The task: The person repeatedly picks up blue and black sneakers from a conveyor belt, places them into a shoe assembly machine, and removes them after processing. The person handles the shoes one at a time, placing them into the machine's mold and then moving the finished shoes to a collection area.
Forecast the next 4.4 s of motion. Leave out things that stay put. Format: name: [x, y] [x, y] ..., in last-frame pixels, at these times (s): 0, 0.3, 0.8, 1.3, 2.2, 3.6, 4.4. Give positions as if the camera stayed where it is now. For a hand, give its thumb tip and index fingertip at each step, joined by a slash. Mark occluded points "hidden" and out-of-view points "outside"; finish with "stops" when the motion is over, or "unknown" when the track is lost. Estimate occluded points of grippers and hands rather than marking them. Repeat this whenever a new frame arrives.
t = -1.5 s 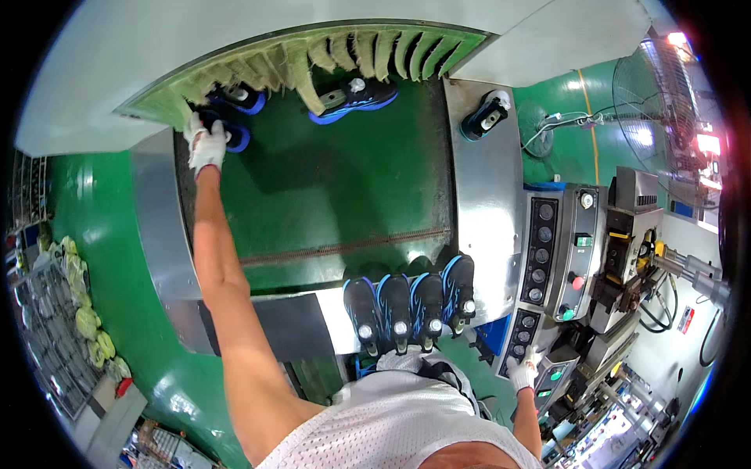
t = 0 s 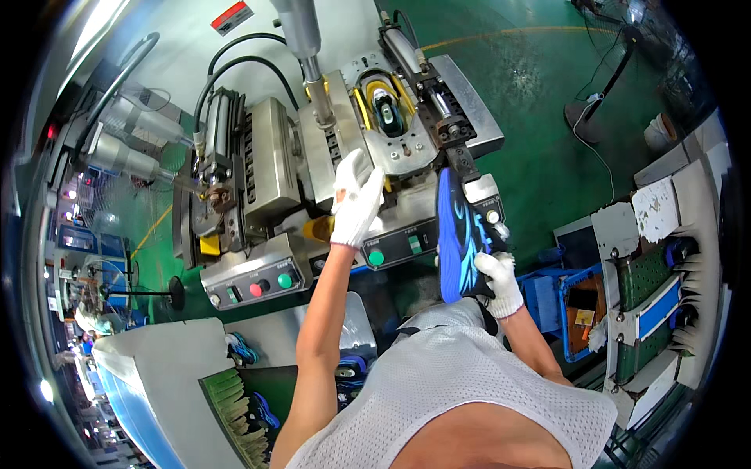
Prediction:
black and blue sneaker: [461, 234] [518, 197] [462, 135] [372, 106] hidden [324, 113] hidden
white and teal sneaker: [386, 110] [386, 108] [377, 115] [352, 343] [248, 345] stops
black and blue sneaker: [264, 413] [264, 413] [264, 413] [264, 413] [264, 413] [346, 349] [337, 268]
left hand: [379, 171]/[357, 152] [390, 113]/[368, 113] [367, 121]/[346, 118] [356, 350]/[338, 347] [257, 345]/[248, 348] [304, 366]/[288, 354] [306, 346]/[298, 343]
right hand: [473, 256]/[465, 250] [519, 258]/[510, 244] [486, 197]/[486, 187] [384, 108]/[398, 105] [407, 260]/[394, 225] [290, 343]/[291, 368] [332, 277]/[309, 281]

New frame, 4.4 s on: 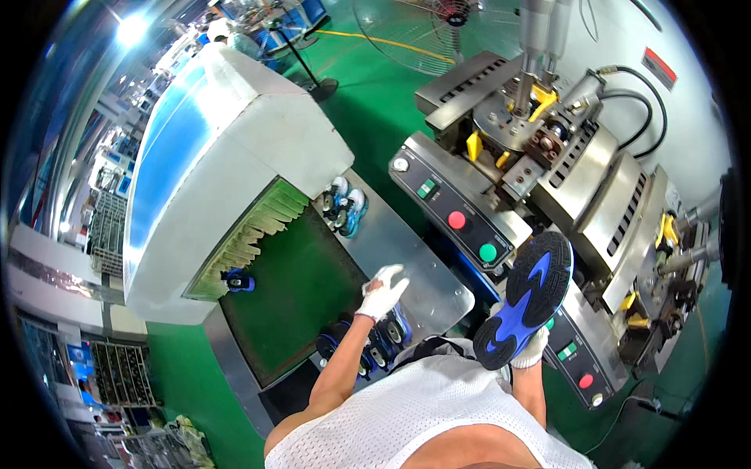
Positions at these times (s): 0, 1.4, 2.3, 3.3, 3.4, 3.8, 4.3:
black and blue sneaker: [531, 118] [531, 118] [531, 118] [533, 119] [527, 115] [415, 240] [401, 280]
black and blue sneaker: [524, 300] [514, 300] [518, 291] [555, 279] [554, 262] [506, 124] [523, 140]
left hand: [405, 284]/[398, 271] [397, 321]/[385, 306] [440, 218]/[434, 192] [519, 124]/[505, 100] [507, 131]/[492, 104] [406, 270]/[390, 249] [396, 309]/[378, 297]
right hand: [542, 322]/[515, 289] [545, 330]/[513, 294] [530, 328]/[526, 291] [551, 315]/[549, 299] [551, 296]/[548, 282] [517, 122]/[520, 120] [520, 137]/[529, 137]

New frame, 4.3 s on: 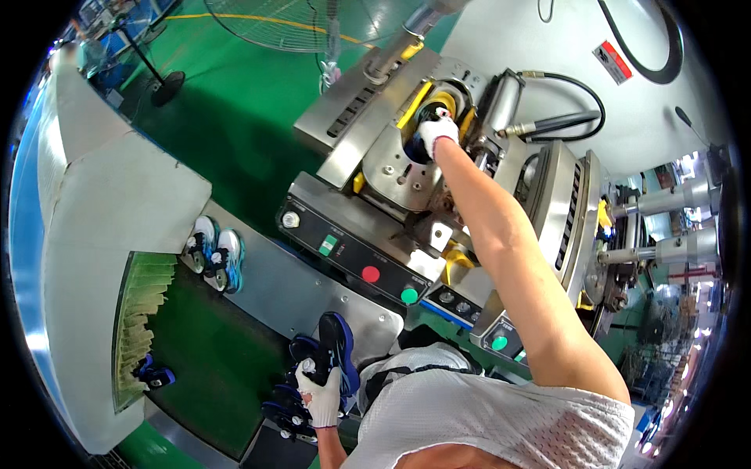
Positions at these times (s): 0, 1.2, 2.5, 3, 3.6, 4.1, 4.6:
black and blue sneaker: [334, 354] [335, 322] [336, 317] [339, 314] [335, 334] [323, 344] [327, 352]
black and blue sneaker: [429, 129] [442, 134] [446, 114] [439, 150] [439, 150] hidden hidden
left hand: [335, 370]/[309, 362] [353, 335]/[330, 326] [353, 325]/[332, 316] [356, 317]/[334, 308] [352, 332]/[330, 329] [345, 340]/[316, 340] [205, 389]/[195, 397]
right hand: [425, 124]/[432, 121] [453, 92]/[453, 93] [428, 98]/[441, 94] [409, 290]/[412, 253] [442, 353]/[445, 324] [454, 341]/[456, 317] [467, 367]/[469, 356]

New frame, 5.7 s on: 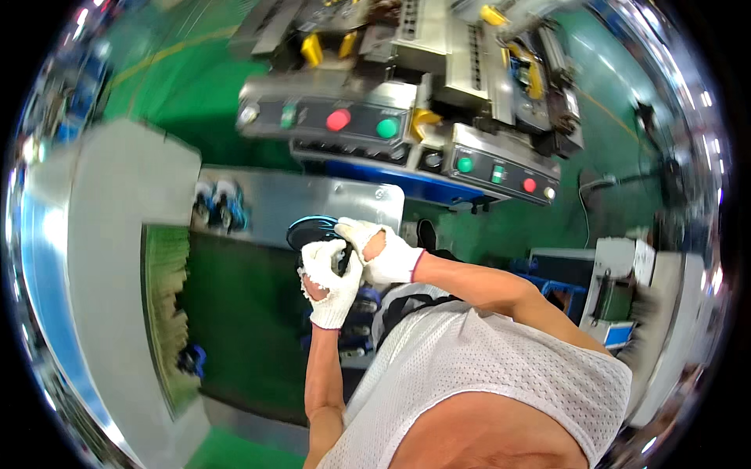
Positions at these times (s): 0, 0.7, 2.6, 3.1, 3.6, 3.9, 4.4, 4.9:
black and blue sneaker: [338, 241] [338, 241] [338, 241] [339, 237] [358, 235] [475, 235] [627, 302] [635, 302]
black and blue sneaker: [521, 77] [521, 77] [352, 219] [357, 217] [380, 224] [494, 244] [605, 355] [632, 347]
black and blue sneaker: [319, 238] [548, 198] [524, 70] hidden hidden hidden hidden hidden
left hand: [354, 256]/[344, 246] [527, 84]/[508, 66] [373, 224]/[345, 229] [372, 239]/[338, 244] [370, 249]/[340, 241] [460, 255]/[450, 220] [610, 302]/[624, 284] [580, 304]/[588, 304]
right hand: [359, 260]/[343, 231] [562, 217]/[554, 218] [472, 155]/[474, 122] [390, 233]/[383, 199] [389, 234]/[408, 231] [489, 257]/[488, 271] [593, 355]/[587, 371] [609, 299]/[616, 290]

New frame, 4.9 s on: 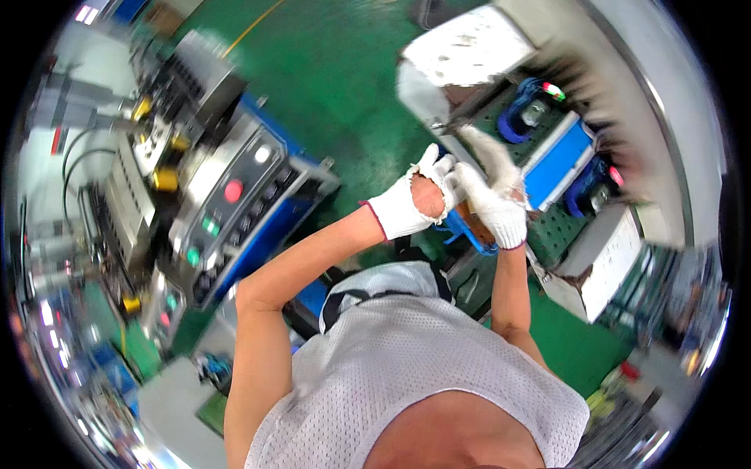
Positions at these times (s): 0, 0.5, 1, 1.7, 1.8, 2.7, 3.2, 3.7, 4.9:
black and blue sneaker: hidden hidden hidden [123, 239] [123, 239] [123, 239] [123, 239] [123, 239] [111, 268]
black and blue sneaker: [296, 442] [296, 442] [296, 442] [296, 442] [296, 442] [303, 438] [291, 415] [188, 350] [143, 250]
left hand: [445, 199]/[461, 184] [327, 305]/[322, 287] [220, 391]/[210, 380] [211, 407]/[196, 388] [212, 408]/[198, 388] [303, 442]/[312, 450] [293, 418]/[296, 418] [184, 345]/[169, 342] [109, 279]/[105, 283]
right hand: [463, 168]/[470, 137] [274, 300]/[271, 296] [213, 351]/[211, 349] [242, 386]/[244, 380] [247, 384]/[248, 379] [302, 223]/[311, 211] [271, 326]/[270, 315] [211, 345]/[202, 326] [142, 260]/[145, 243]

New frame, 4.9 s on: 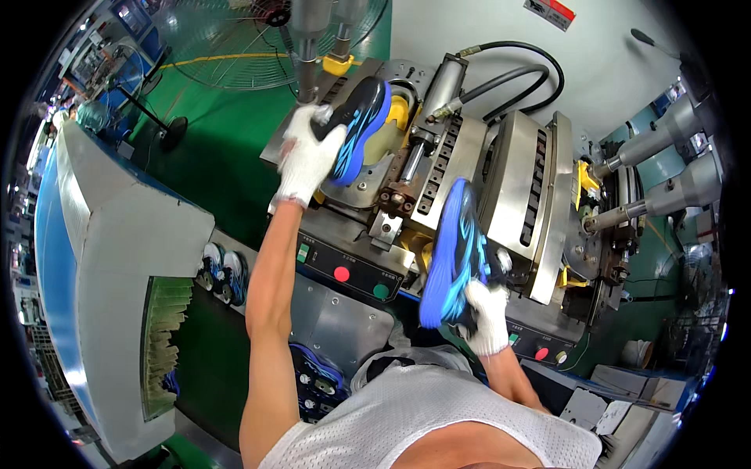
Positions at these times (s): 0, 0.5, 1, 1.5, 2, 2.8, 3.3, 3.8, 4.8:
black and blue sneaker: [356, 129] [327, 334] [339, 334] [334, 318] [325, 335] stops
black and blue sneaker: hidden hidden hidden hidden hidden hidden [558, 219] [558, 219] [485, 328]
black and blue sneaker: [456, 254] [405, 128] [394, 117] [371, 131] hidden hidden hidden hidden hidden
black and blue sneaker: [171, 382] [171, 382] [171, 382] [171, 382] [171, 382] [216, 385] [341, 368] [548, 365] [573, 228]
left hand: [342, 132]/[323, 114] [323, 343]/[307, 334] [355, 347]/[332, 340] [351, 326]/[338, 318] [204, 377]/[194, 375] [215, 388]/[213, 386] [367, 395]/[370, 387] [562, 265]/[555, 235] [469, 340]/[469, 309]
right hand: [465, 282]/[467, 257] [404, 116]/[412, 112] [370, 112]/[378, 111] [391, 285]/[380, 250] [413, 336]/[414, 306] [411, 371]/[419, 350] [362, 387]/[359, 372] [535, 383]/[530, 380] [569, 227]/[568, 224]

